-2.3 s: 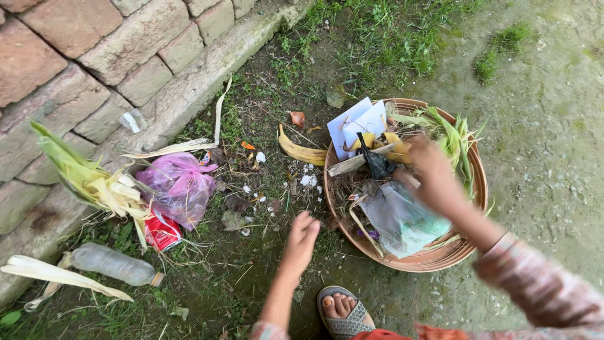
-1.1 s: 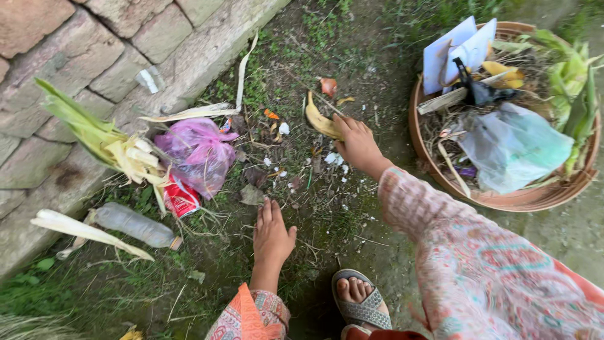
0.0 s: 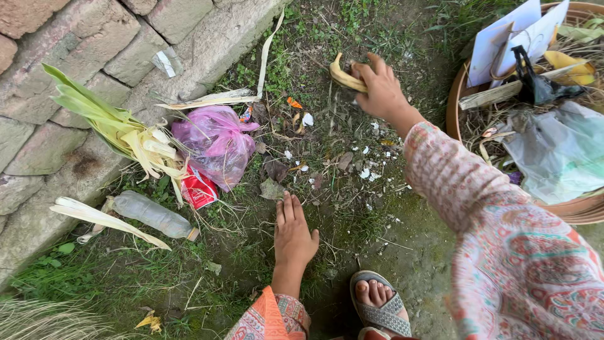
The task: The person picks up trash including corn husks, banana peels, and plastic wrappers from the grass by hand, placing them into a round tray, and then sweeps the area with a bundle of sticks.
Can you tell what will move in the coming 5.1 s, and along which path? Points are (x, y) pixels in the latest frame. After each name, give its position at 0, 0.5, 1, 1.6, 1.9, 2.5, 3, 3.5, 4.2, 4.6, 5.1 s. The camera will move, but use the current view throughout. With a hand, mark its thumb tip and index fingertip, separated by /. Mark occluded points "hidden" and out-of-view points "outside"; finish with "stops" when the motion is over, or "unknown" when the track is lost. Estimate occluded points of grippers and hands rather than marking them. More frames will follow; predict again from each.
yellow banana peel: (347, 79) (343, 111) (533, 89) (454, 124) stops
pink plastic bag: (215, 144) (215, 144) (215, 144) (215, 144) (215, 144) (213, 147) (309, 133) (471, 73) (457, 69) stops
green corn husk bunch: (121, 130) (121, 130) (121, 130) (121, 130) (121, 130) (121, 130) (121, 130) (121, 130) (121, 130) (102, 127) (156, 100)
reddish onion peel: (357, 91) (352, 100) (566, 84) (461, 71) (461, 71) (461, 71) (461, 71) hidden hidden hidden hidden
left hand: (315, 231)/(291, 196) (313, 233)/(290, 198) (331, 204)/(314, 188) (325, 203)/(316, 187) (316, 204)/(304, 191) (260, 247)/(221, 230) (254, 240)/(216, 230) (299, 204)/(264, 184) (230, 238)/(188, 246) (249, 255)/(203, 248) (250, 254)/(205, 247)
right hand: (360, 93)/(354, 65) (355, 133)/(352, 110) (512, 114)/(535, 91) (448, 139)/(448, 129) (402, 148)/(401, 129) (228, 164)/(240, 112) (338, 135)/(338, 130) (473, 104)/(485, 70) (255, 188)/(257, 142) (127, 162)/(125, 110) (175, 110)/(164, 88)

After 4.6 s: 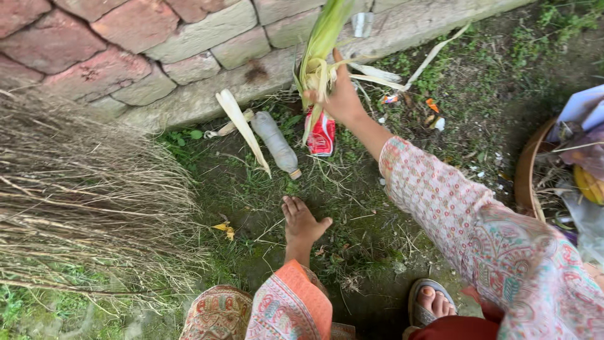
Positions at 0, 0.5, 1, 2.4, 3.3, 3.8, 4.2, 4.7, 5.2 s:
green corn husk bunch: (319, 57) (388, 54) (361, 86) (415, 113) (523, 112) outside outside stops
left hand: (330, 221)/(290, 196) (333, 220)/(293, 197) (339, 220)/(300, 196) (330, 218)/(300, 193) (378, 194)/(349, 163) (475, 210)/(448, 173) (420, 211)/(398, 182) (378, 235)/(358, 198) (378, 235)/(358, 199)
right hand: (307, 92)/(329, 54) (382, 69)/(387, 49) (367, 117)/(383, 67) (426, 141)/(444, 106) (542, 153)/(567, 120) outside outside (462, 196)/(464, 181) (474, 203)/(474, 185)

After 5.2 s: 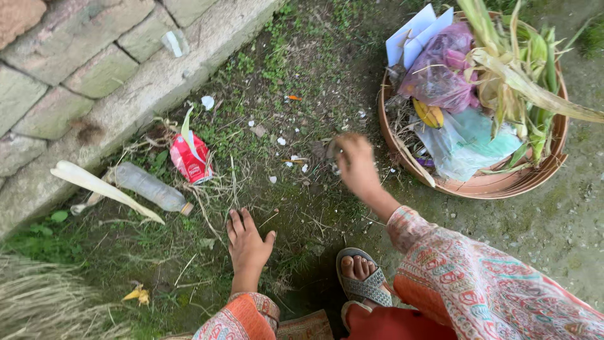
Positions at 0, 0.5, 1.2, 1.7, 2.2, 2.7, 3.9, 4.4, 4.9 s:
left hand: (273, 233)/(241, 210) (275, 235)/(241, 212) (274, 235)/(239, 213) (279, 230)/(241, 208) (278, 227)/(242, 204) (278, 218)/(249, 202) (276, 216)/(249, 200) stops
right hand: (338, 162)/(332, 145) (320, 157)/(313, 141) (329, 154)/(327, 147) (322, 179)/(318, 151) (357, 171)/(341, 165) (426, 98)/(427, 75) (351, 178)/(345, 174) (392, 153)/(377, 150) (353, 145)/(340, 130)

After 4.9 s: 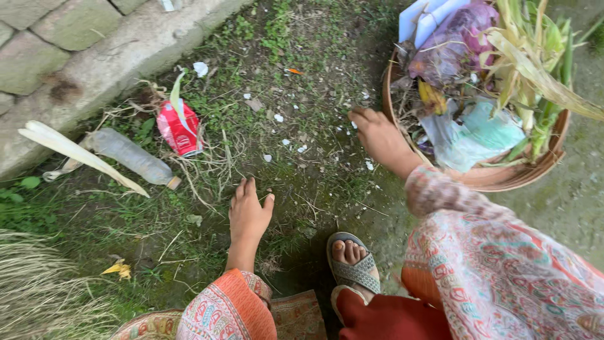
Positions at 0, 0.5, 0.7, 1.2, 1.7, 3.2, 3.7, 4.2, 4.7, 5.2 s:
clear plastic bottle: (134, 157) (134, 157) (134, 157) (134, 157) (134, 157) (134, 157) (134, 157) (134, 157) (90, 165) (110, 166)
long cream corn husk leaf: (80, 154) (80, 154) (80, 154) (80, 154) (80, 154) (80, 154) (136, 180) (124, 88) outside (230, 128)
yellow peel scrap: (118, 269) (118, 269) (118, 269) (118, 269) (118, 269) hidden hidden (143, 169) (141, 183) (154, 189)
left hand: (273, 199)/(250, 179) (261, 199)/(220, 179) (261, 201)/(221, 182) (260, 202)/(217, 181) (248, 200)/(212, 179) (149, 249)/(145, 245) (142, 249)/(139, 244) (121, 182)/(107, 171) (125, 174)/(100, 179) (133, 174)/(122, 173)
right hand: (365, 134)/(353, 118) (299, 103)/(288, 93) (278, 71)/(265, 52) (161, 35)/(142, 6) (123, 135)/(118, 125) (81, 204)/(48, 151) (120, 200)/(122, 184) (126, 118)/(125, 92) (156, 30)/(166, 34) (214, 122)/(196, 110)

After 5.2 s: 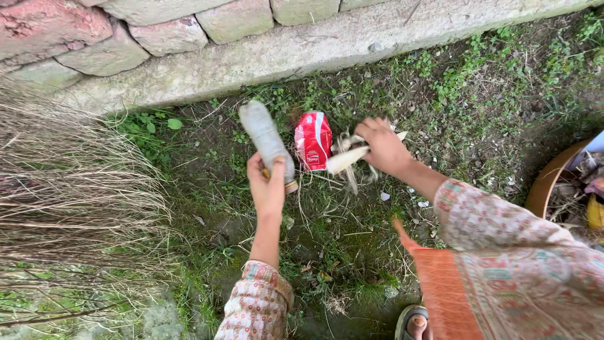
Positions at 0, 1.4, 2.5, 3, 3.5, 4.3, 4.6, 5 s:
clear plastic bottle: (267, 142) outside outside hidden hidden hidden hidden hidden
long cream corn husk leaf: (351, 157) outside hidden hidden hidden hidden hidden hidden
yellow peel scrap: (266, 174) (588, 233) stops
left hand: (280, 159)/(266, 151) (570, 247)/(558, 198) (445, 187)/(430, 162) (295, 215)/(277, 184) (280, 237)/(259, 198) (284, 241)/(260, 201) (285, 239)/(262, 202) (289, 236)/(264, 201)
right hand: (364, 151)/(355, 133) outside outside (410, 177)/(411, 157) (375, 168)/(374, 151) (309, 196)/(303, 190) (371, 170)/(372, 156) (356, 200)/(350, 191)

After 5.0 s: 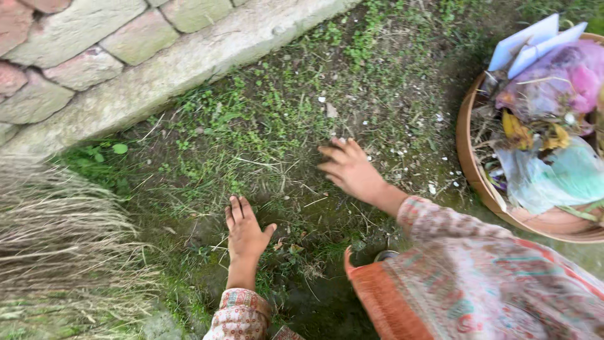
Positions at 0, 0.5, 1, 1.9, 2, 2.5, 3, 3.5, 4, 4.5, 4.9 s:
left hand: (274, 226)/(239, 197) (274, 229)/(237, 199) (276, 229)/(241, 200) (281, 214)/(246, 190) (284, 211)/(252, 185) (376, 194)/(362, 163) (406, 188)/(395, 160) (362, 181)/(352, 167) (351, 179)/(340, 165) (346, 177)/(336, 163) (342, 178)/(331, 164)
right hand: (331, 173)/(323, 165) (346, 148)/(338, 132) (358, 165)/(353, 160) (373, 179)/(361, 162) (369, 180)/(360, 168) (478, 165)/(482, 160) (436, 222)/(433, 196) (412, 202)/(409, 187) (414, 198)/(414, 180) (409, 205)/(406, 199) (562, 173)/(561, 167)

